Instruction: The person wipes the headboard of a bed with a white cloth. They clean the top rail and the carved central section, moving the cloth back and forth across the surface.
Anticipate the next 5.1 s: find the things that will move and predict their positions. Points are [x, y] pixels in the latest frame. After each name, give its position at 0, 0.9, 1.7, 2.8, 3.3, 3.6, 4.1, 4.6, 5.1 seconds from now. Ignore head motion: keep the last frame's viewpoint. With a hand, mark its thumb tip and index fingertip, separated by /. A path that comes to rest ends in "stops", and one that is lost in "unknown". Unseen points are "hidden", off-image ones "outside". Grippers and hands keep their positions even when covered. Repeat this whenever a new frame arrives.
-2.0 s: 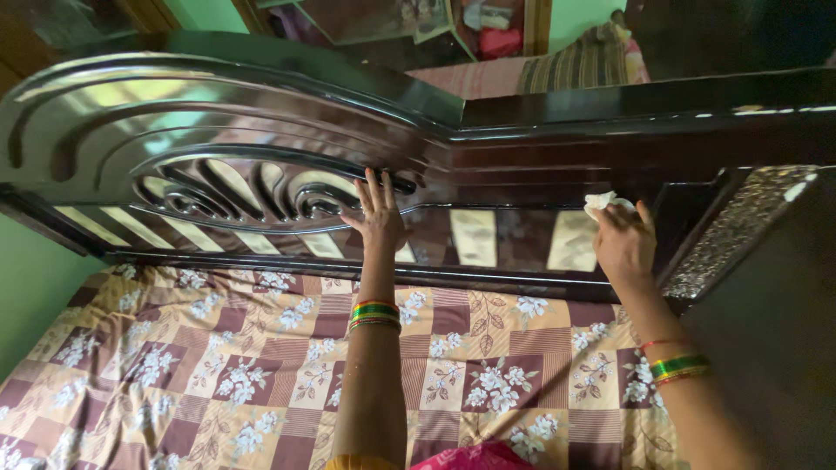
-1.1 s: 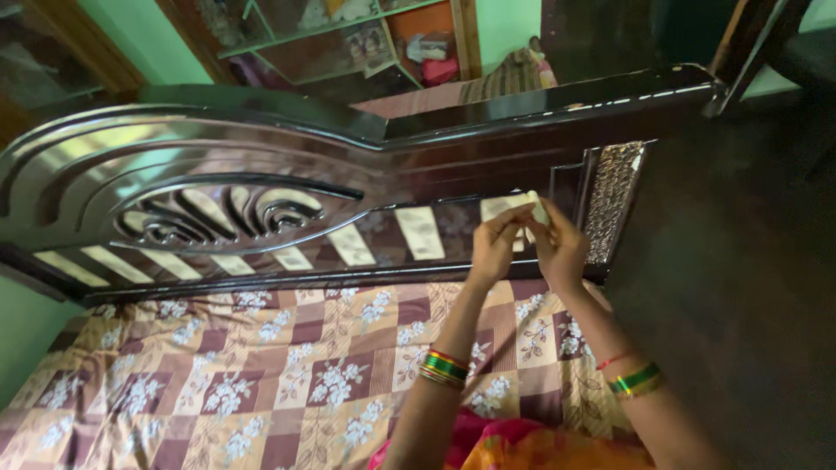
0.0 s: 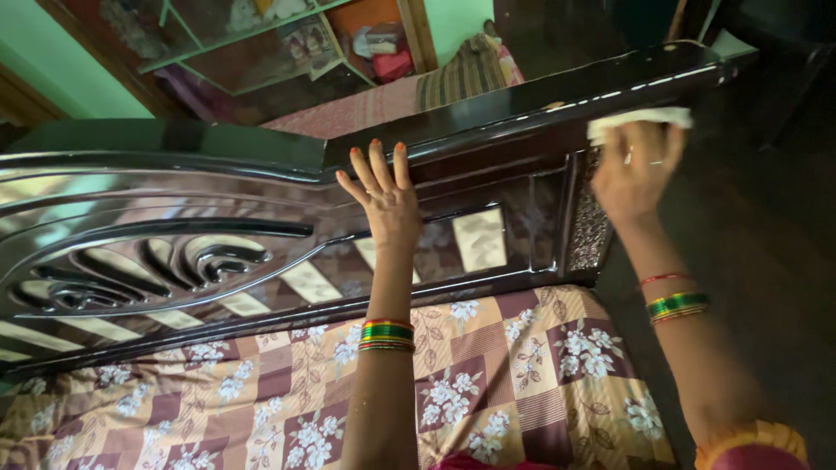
white cloth: [637, 121] [682, 117] [532, 115] [566, 169] [544, 275] [541, 276] [558, 279] [550, 277] [459, 288]
left hand: [399, 186]/[394, 141] [414, 197]/[385, 151] [419, 205]/[390, 154] [415, 200]/[386, 153] [413, 206]/[390, 157] [421, 239]/[408, 217] [441, 370]/[439, 346] [450, 378]/[450, 363] [450, 369]/[449, 349]
right hand: [607, 138]/[610, 122] [656, 125]/[657, 121] [513, 144]/[505, 124] [543, 203]/[551, 177] [532, 300]/[540, 273] [536, 290]/[533, 274] [508, 287]/[498, 277] [558, 282]/[547, 273] [455, 300]/[448, 290]

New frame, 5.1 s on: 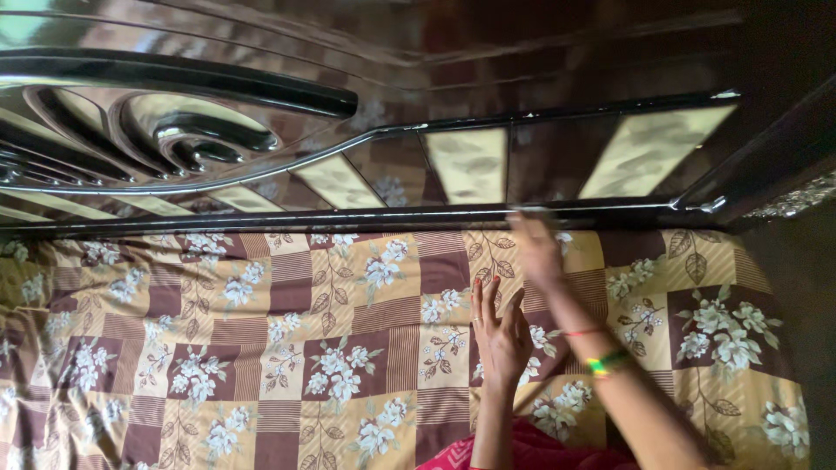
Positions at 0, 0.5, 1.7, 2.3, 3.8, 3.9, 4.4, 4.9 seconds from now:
white cloth: [533, 215] [595, 226] [358, 267] [439, 300] outside outside outside outside
left hand: [514, 314]/[517, 291] [499, 328]/[498, 302] [452, 321]/[418, 315] [438, 347]/[410, 318] outside outside outside outside
right hand: [524, 229]/[518, 215] [593, 238]/[587, 231] [377, 260]/[365, 257] [446, 275]/[437, 269] outside outside outside outside

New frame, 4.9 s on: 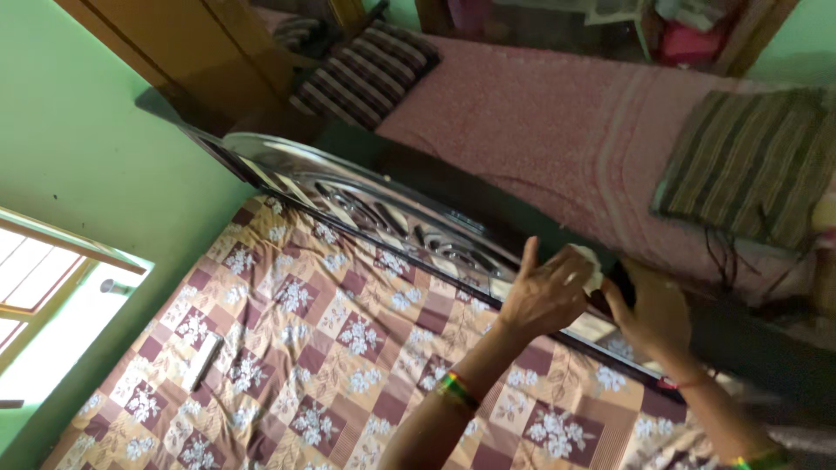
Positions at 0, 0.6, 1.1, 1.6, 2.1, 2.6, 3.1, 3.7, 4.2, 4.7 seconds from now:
white cloth: [584, 268] [461, 175] [582, 222] [457, 166] [523, 194] [481, 182] [500, 130] [473, 172] [441, 164] [413, 151]
left hand: [572, 284]/[582, 262] [463, 196]/[460, 168] [445, 180]/[439, 153] [424, 171]/[429, 150] [431, 189]/[429, 157] [423, 189]/[433, 158] [431, 138]/[445, 115] [428, 167]/[421, 129] [432, 187]/[428, 135] [418, 173]/[422, 137]
right hand: [602, 281]/[617, 260] [576, 272]/[607, 240] [543, 248]/[580, 225] [433, 198]/[467, 173] [501, 203]/[521, 194] [476, 192]/[479, 180] [480, 139]/[494, 140] [475, 181]/[480, 174] [442, 179]/[448, 162] [407, 168]/[422, 147]

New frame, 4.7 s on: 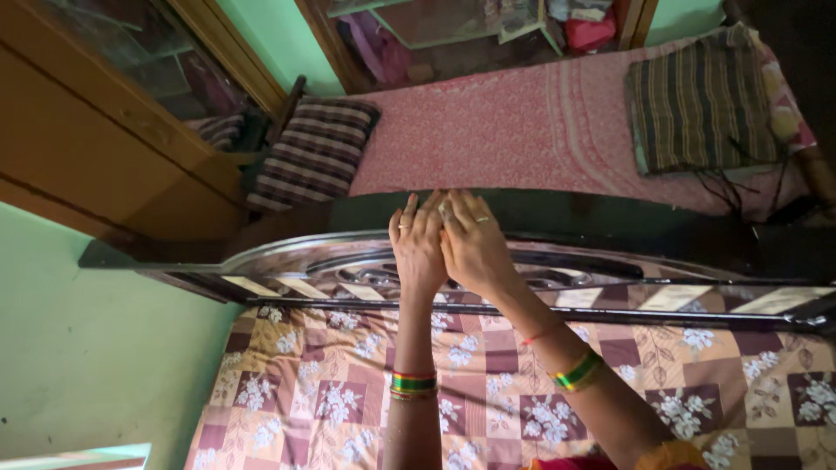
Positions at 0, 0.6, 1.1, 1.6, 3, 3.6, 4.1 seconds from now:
white cloth: [445, 210] [446, 217] [479, 223] [557, 238] [473, 211] [464, 218] [521, 232]
left hand: [450, 232]/[442, 192] [453, 251]/[429, 207] [444, 257]/[422, 208] [432, 260]/[409, 215] [440, 228]/[399, 213] [437, 233]/[398, 218] [443, 230]/[365, 224]
right hand: [447, 231]/[453, 200] [456, 237]/[454, 210] [480, 245]/[479, 221] [553, 257]/[556, 237] [472, 238]/[472, 222] [472, 244]/[466, 230] [498, 256]/[514, 237]

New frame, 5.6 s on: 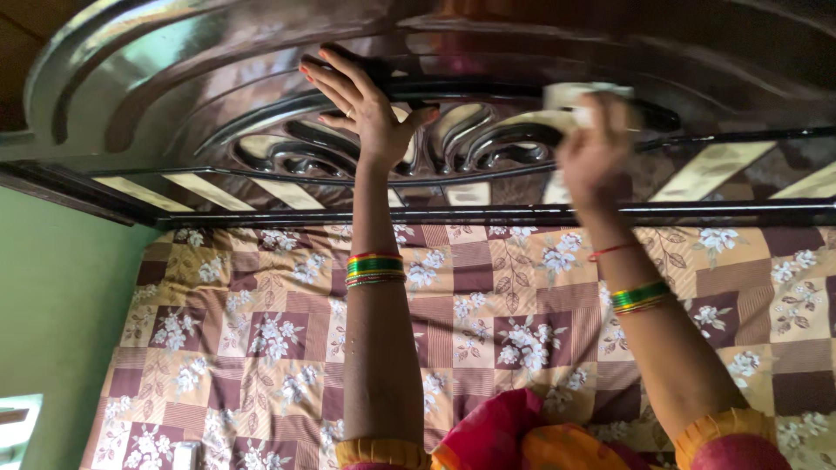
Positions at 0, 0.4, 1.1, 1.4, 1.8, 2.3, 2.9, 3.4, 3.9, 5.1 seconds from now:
white cloth: [585, 102] [449, 79] [535, 80] [673, 114] [679, 112] [511, 78] [440, 206] [481, 284] [529, 242] outside
left hand: [437, 109]/[324, 54] [429, 108]/[321, 53] [436, 116]/[330, 57] [432, 118]/[325, 61] [432, 117]/[327, 62] [437, 114]/[331, 66] [401, 217]/[425, 189] [456, 291]/[464, 274] [414, 398]/[411, 386] outside
right hand: [588, 124]/[583, 94] [447, 118]/[460, 79] [498, 135]/[532, 95] [607, 143]/[655, 129] [640, 128]/[654, 123] [501, 99]/[505, 84] [494, 173]/[478, 173] [525, 270]/[509, 241] [530, 221]/[521, 214] outside

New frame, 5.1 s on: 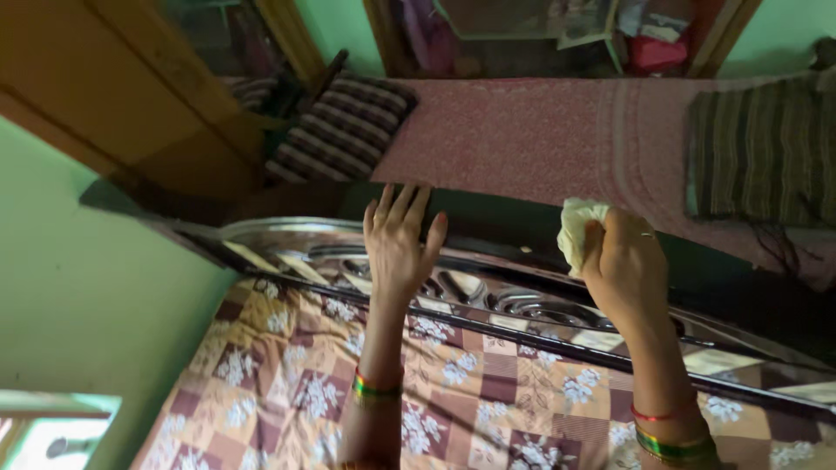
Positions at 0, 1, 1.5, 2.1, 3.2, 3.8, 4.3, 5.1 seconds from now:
white cloth: [580, 232] [589, 212] [555, 330] [531, 415] [409, 287] [361, 277] [400, 351] [378, 353]
left hand: [444, 212]/[421, 183] [418, 233]/[399, 209] [411, 250]/[391, 226] [422, 249]/[412, 225] [378, 292]/[365, 269] [377, 295]/[351, 277] [378, 321]/[363, 280] [367, 318]/[370, 304]
right hand: [589, 223]/[600, 226] [602, 210]/[600, 200] unknown

